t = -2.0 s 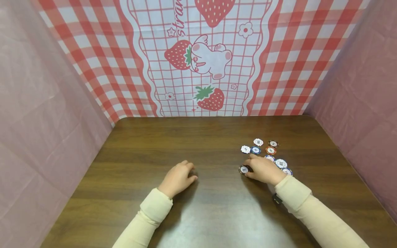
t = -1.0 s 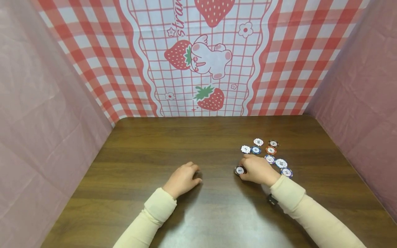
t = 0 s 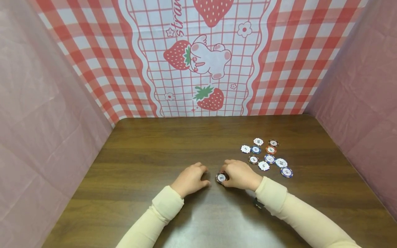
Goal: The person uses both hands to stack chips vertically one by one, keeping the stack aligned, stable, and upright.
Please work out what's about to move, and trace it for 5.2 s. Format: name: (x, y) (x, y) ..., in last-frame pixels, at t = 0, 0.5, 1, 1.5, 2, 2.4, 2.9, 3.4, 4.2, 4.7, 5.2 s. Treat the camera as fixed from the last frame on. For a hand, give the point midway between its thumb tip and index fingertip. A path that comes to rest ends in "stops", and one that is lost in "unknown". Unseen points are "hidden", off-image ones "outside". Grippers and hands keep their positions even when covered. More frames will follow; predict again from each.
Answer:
dark brown poker chip: (221, 178) (217, 179) (214, 180) stops
white poker chip: (264, 165) (264, 165) (264, 165) (264, 165) (264, 165) (264, 165) (264, 165) (264, 165) (261, 164) (254, 163) (245, 164)
right hand: (227, 179) (222, 181) (220, 182) (219, 181) (225, 176) (241, 165) (261, 161) (267, 168) (265, 167) (258, 164) (248, 164)

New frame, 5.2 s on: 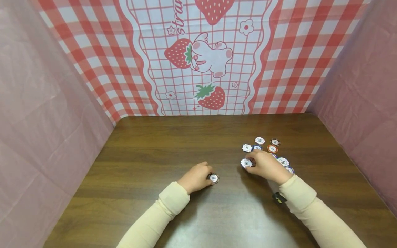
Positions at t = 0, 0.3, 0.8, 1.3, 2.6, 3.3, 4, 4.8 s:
white poker chip: (246, 163) (239, 166) (227, 173) (219, 177) (214, 177) stops
right hand: (249, 164) (242, 167) (230, 173) (224, 178) (219, 179) (219, 178) (236, 163) (254, 154)

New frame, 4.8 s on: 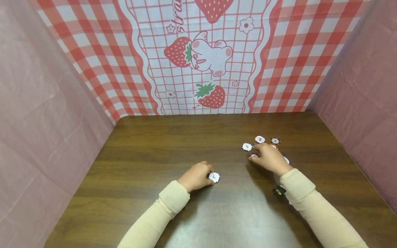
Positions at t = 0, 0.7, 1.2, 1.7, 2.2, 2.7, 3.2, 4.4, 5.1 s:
dark brown poker chip: (254, 157) (254, 157) (254, 157) (253, 158) (241, 161) (226, 169) (221, 175) (215, 176) (215, 177)
right hand: (254, 153) (257, 157) (259, 159) (258, 160) (245, 163) (230, 169) (224, 175) (219, 178) (220, 178)

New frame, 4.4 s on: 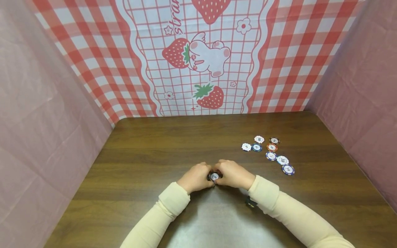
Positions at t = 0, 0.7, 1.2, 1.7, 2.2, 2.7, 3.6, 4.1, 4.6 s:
right hand: (219, 178) (219, 178) (218, 178) (225, 173) (238, 167) (261, 159) (287, 168) stops

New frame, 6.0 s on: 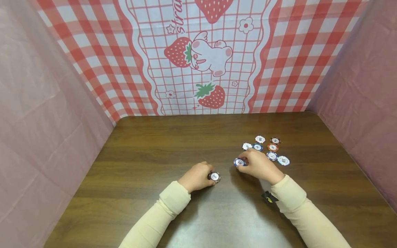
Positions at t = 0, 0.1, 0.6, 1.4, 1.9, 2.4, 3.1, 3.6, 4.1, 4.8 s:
purple-blue poker chip: (239, 163) (236, 163) (224, 170) (218, 173) (216, 175) stops
right hand: (242, 162) (238, 163) (226, 170) (222, 174) (219, 176) (220, 177) (219, 176) (233, 166) (256, 157) (282, 162)

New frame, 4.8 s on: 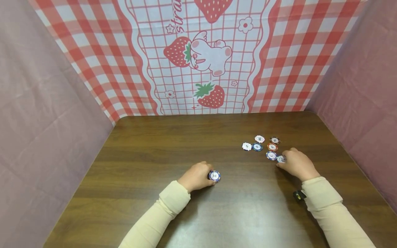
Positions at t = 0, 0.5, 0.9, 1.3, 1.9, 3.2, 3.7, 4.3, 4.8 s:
white poker chip: (282, 159) (281, 160) (281, 161) (280, 159) (265, 154) (225, 166) (219, 173) (215, 174) (214, 175)
right hand: (282, 162) (285, 164) (285, 164) (283, 161) (268, 155) (228, 167) (222, 174) (219, 175) (219, 177)

